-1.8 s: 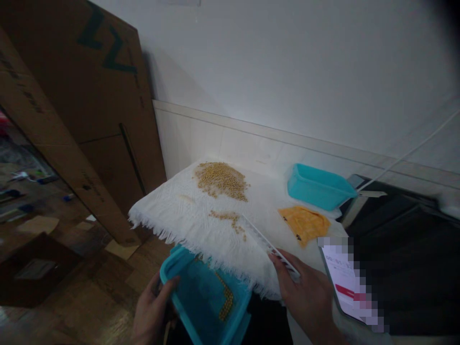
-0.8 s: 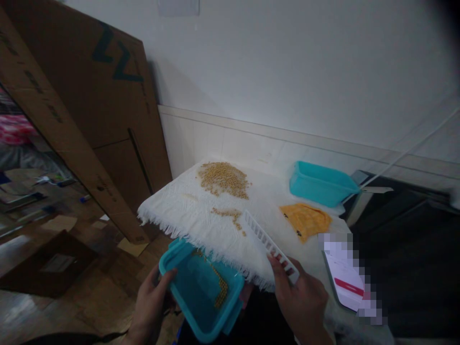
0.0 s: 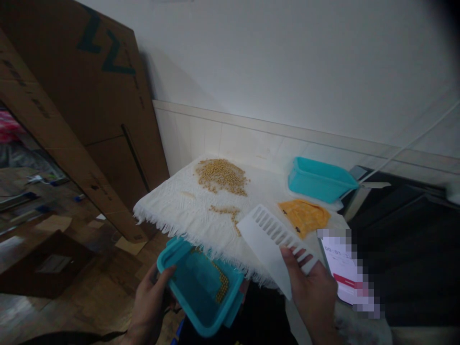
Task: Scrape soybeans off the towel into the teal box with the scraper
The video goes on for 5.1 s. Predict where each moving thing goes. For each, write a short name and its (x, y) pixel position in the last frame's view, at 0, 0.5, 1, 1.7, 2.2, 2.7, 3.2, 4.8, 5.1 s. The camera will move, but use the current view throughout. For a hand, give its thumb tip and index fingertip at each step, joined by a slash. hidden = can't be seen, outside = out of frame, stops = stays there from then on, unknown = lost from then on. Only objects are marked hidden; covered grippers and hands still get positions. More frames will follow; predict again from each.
white slotted plastic scraper: (275, 247) (266, 239) (238, 249) (266, 224) (264, 230) (255, 234) (247, 231) (268, 214) (264, 215)
small cluster of soybeans: (229, 213) (226, 211) (224, 210) (223, 211) (223, 211) (220, 212) (215, 213) (221, 211) (221, 211)
right hand: (283, 245)/(283, 256) (271, 233)/(285, 228) (248, 242)/(256, 231) (271, 221)/(284, 213) (269, 225)/(283, 217) (261, 229)/(274, 219) (253, 226)/(265, 216) (272, 211)/(285, 203) (268, 212)/(279, 204)

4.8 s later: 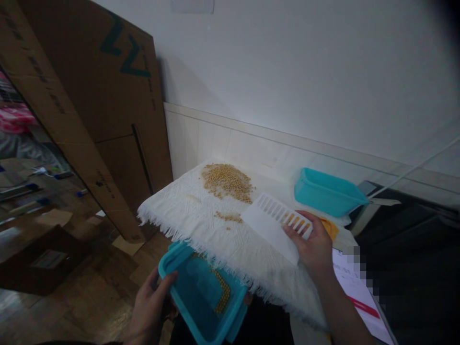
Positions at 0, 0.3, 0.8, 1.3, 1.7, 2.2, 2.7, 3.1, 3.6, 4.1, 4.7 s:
white slotted plastic scraper: (277, 224) (272, 225) (269, 232) (267, 236) (267, 241) (260, 242) (239, 244) (268, 226) (265, 228) (260, 231) (248, 225)
small cluster of soybeans: (229, 218) (229, 218) (227, 218) (225, 219) (225, 219) (223, 218) (217, 214) (223, 217) (222, 218) (221, 217) (217, 220)
right hand: (282, 223)/(294, 214) (278, 223)/(288, 215) (275, 229)/(285, 218) (273, 233)/(284, 223) (273, 236)/(285, 228) (266, 239)/(278, 229) (248, 238)/(259, 226) (274, 225)/(286, 217) (272, 227)/(282, 218) (265, 230)/(276, 220) (253, 225)/(261, 215)

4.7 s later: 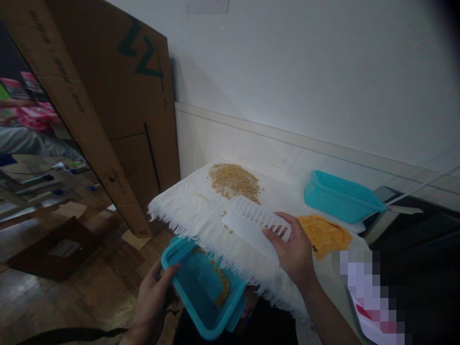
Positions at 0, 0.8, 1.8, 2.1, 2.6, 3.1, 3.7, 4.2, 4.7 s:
white slotted plastic scraper: (257, 226) (240, 256) (279, 229) (276, 229) (273, 237) (269, 235) (261, 240) stops
small cluster of soybeans: (226, 219) (237, 217) (237, 217) (236, 216) (235, 219) (233, 220) (229, 222) stops
right hand: (263, 226)/(271, 217) (256, 257)/(252, 254) (287, 233)/(290, 226) (285, 233)/(289, 225) (283, 240)/(286, 233) (278, 239)/(281, 232) (271, 240)/(273, 233) stops

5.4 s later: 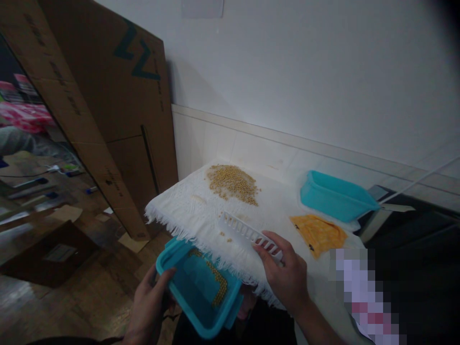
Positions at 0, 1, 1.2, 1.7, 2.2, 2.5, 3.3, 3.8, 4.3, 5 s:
white slotted plastic scraper: (250, 240) (260, 232) (260, 237) (272, 227) (267, 225) (264, 227) (258, 228) (261, 230) (252, 235) (249, 228)
small cluster of soybeans: (225, 235) (224, 217) (224, 216) (227, 217) (227, 218) (226, 219) (224, 221) (224, 223) (222, 226) (222, 221)
right hand: (261, 242)/(260, 235) (269, 236)/(274, 229) (267, 241)/(274, 233) (279, 224)/(290, 218) (272, 225)/(283, 218) (271, 228)/(280, 220) (265, 230)/(272, 222) (269, 232)/(276, 224) (262, 237)/(266, 229) (260, 234)/(261, 227)

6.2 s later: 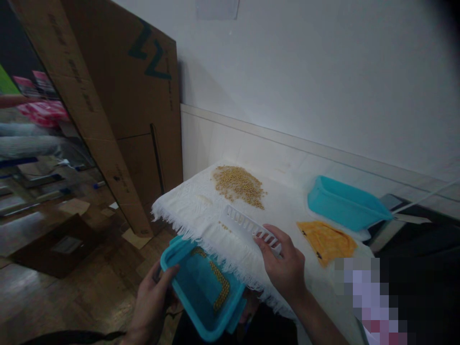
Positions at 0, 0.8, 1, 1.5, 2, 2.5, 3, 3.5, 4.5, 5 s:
white slotted plastic scraper: (249, 232) (245, 250) (236, 260) (238, 253) (252, 220) (245, 215) (240, 219) (237, 233) (248, 243) (272, 225)
small cluster of soybeans: (225, 226) (222, 235) (219, 236) (213, 239) hidden hidden hidden hidden hidden hidden
right hand: (260, 236)/(261, 229) (261, 251)/(258, 248) (257, 259)/(253, 257) (255, 254)/(254, 249) (260, 226)/(262, 219) (255, 220)/(252, 213) (250, 225)/(247, 217) (250, 234)/(249, 224) (263, 242)/(265, 235) (277, 228)/(281, 222)

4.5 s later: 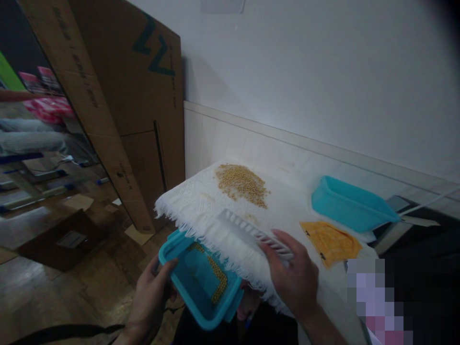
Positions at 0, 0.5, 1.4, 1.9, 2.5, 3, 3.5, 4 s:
teal plastic box with clip handles: (201, 278) (204, 283) (206, 286) (207, 285) (207, 286) (207, 287) (207, 286) (212, 292)
white slotted plastic scraper: (252, 242) (275, 224) (282, 250) (282, 252) (281, 253) (259, 272) (253, 280) (286, 233)
left hand: (179, 255)/(176, 256) (182, 258)/(179, 259) (186, 259)/(181, 259) (187, 259)/(181, 257) (186, 259)/(181, 257) (184, 259)/(181, 258) (187, 258)/(183, 259) (189, 263)/(185, 260)
right hand: (267, 241)/(269, 234) (281, 227)/(285, 221) (289, 252)/(297, 246) (290, 254)/(298, 248) (288, 258)/(298, 252) (273, 278)/(265, 271) (263, 293)/(257, 288) (292, 243)/(294, 233)

